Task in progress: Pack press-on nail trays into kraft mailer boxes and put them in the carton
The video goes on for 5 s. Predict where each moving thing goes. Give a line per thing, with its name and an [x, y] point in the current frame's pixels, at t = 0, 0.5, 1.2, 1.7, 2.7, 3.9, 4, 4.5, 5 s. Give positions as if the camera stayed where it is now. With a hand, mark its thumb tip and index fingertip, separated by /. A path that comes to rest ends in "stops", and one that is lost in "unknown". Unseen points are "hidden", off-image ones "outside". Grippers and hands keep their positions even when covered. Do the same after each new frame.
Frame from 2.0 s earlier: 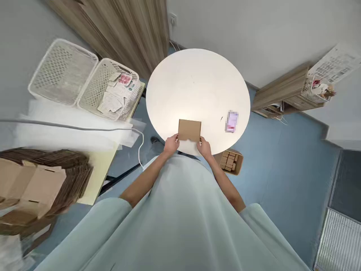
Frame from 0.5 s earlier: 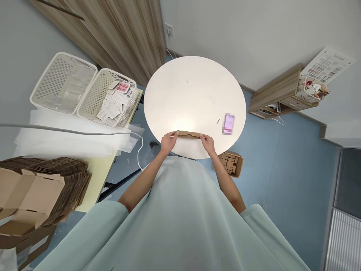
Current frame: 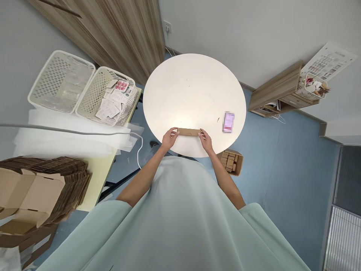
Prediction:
kraft mailer box: [189, 132] [189, 134] [188, 139] [194, 154] [230, 169] [272, 188] [278, 186] [280, 176] [267, 161]
left hand: [179, 132]/[178, 129] [178, 133]/[178, 129] [178, 140]/[177, 139] [184, 155]/[181, 153] [223, 171]/[218, 169] [265, 190]/[260, 192] [270, 188]/[266, 190] [273, 179]/[268, 181] [260, 165]/[254, 166]
right hand: [199, 133]/[199, 129] [199, 134]/[199, 132] [196, 144]/[196, 145] [202, 160]/[203, 160] [241, 175]/[238, 172] [286, 193]/[279, 188] [293, 189]/[285, 185] [295, 176]/[287, 173] [278, 161]/[274, 160]

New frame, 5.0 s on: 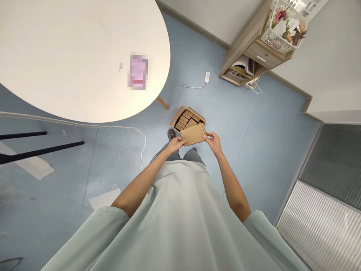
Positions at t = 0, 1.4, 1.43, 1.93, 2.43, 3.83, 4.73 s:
kraft mailer box: [193, 135] [184, 121] [184, 121] [182, 123] [184, 120] hidden hidden
left hand: [188, 140]/[182, 141] [179, 127]/[180, 123] [179, 128]/[180, 123] [179, 129]/[178, 126] unknown
right hand: [203, 135]/[205, 134] [187, 129]/[185, 126] [186, 129]/[184, 126] [185, 130]/[183, 126] [190, 130]/[187, 126] [39, 122]/[50, 119] outside

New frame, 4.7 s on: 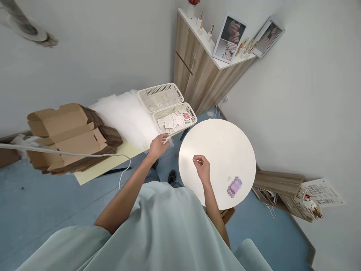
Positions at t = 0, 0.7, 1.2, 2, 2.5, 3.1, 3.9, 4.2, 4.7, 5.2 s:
press-on nail tray: hidden hidden [174, 119] [212, 160] [209, 156] [210, 155] [207, 155] [207, 155] [209, 158] [209, 161]
left hand: [169, 141]/[169, 136] [167, 130]/[171, 129] [176, 119]/[175, 120] [216, 157]/[218, 157] [214, 157]/[211, 155] [209, 153]/[207, 150] [209, 160]/[209, 152] [209, 158]/[208, 151] [209, 157]/[208, 152] [210, 162]/[213, 155]
right hand: [194, 159]/[194, 159] [188, 155]/[188, 157] [191, 146]/[191, 147] [216, 162]/[209, 164] [206, 160]/[206, 162] [213, 159]/[209, 162] [206, 162]/[204, 163] [208, 162]/[206, 164] [212, 164]/[208, 167] [209, 164]/[205, 166]

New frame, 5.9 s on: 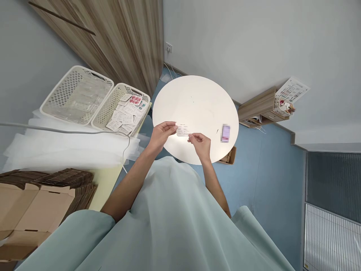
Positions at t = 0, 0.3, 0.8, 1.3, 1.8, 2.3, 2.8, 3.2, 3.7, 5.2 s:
press-on nail tray: [182, 130] [183, 131] [185, 136] [184, 133] [183, 132] [171, 137] stops
left hand: [180, 126]/[177, 124] [181, 128]/[178, 126] [184, 131]/[182, 130] [181, 127]/[179, 135] [183, 130]/[178, 134] [169, 133]/[166, 140] [151, 137]/[154, 138] [135, 133]/[138, 133] [107, 120]/[100, 114] [112, 109]/[88, 93]
right hand: [188, 134]/[189, 137] [189, 135]/[190, 139] [194, 134]/[194, 133] [190, 138]/[189, 138] [185, 140]/[189, 134] [171, 141]/[170, 132] [169, 140]/[168, 135] [161, 132]/[160, 134] [138, 130]/[136, 132] [140, 133]/[139, 134]

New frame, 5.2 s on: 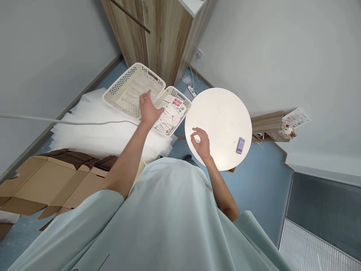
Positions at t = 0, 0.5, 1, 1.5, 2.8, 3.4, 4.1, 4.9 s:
press-on nail tray: [197, 139] [197, 139] [197, 139] [197, 139] [197, 139] [196, 140] [195, 141] [218, 142]
clear plastic hinged case: [156, 98] [206, 139] [217, 148] [226, 151] [224, 151] [215, 151] [191, 147] [207, 143]
left hand: [167, 109]/[151, 91] [210, 146]/[204, 123] [221, 147]/[215, 135] [231, 156]/[224, 141] [224, 156]/[220, 144] [218, 153]/[213, 143] [191, 151]/[187, 143] [207, 147]/[205, 140]
right hand: [193, 136]/[192, 137] [210, 143]/[209, 139] [219, 157]/[221, 147] [225, 159]/[224, 144] [230, 150]/[221, 151] [224, 145]/[216, 149] [196, 145]/[198, 139] [221, 144]/[221, 141]

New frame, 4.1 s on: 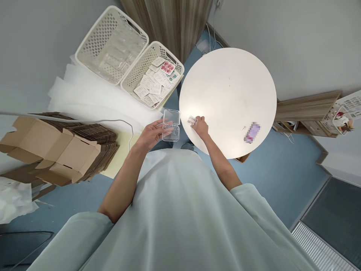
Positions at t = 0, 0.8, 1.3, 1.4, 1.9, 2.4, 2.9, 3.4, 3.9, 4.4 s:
press-on nail tray: [192, 121] [217, 126] [218, 130] [216, 131] [209, 133] [207, 138] [205, 135] [206, 133] [205, 130] [197, 125]
clear plastic hinged case: [171, 126] [194, 123] [210, 126] [211, 126] [209, 126] [206, 129] [203, 131] [203, 130] [203, 129] [195, 125]
left hand: [169, 130]/[168, 120] [192, 128]/[193, 120] [207, 133]/[209, 121] [207, 134]/[210, 121] [206, 134]/[209, 121] [202, 137]/[206, 124] [199, 119]/[203, 119] [202, 125]/[204, 118] [200, 130]/[196, 124] [194, 130]/[189, 123]
right hand: [192, 125]/[195, 119] [217, 127]/[219, 124] [217, 131]/[217, 126] [215, 132]/[215, 126] [209, 133]/[207, 129] [217, 114]/[213, 119] [212, 130]/[209, 127] [207, 134]/[209, 133] [206, 133]/[205, 137] [198, 129]/[197, 133]

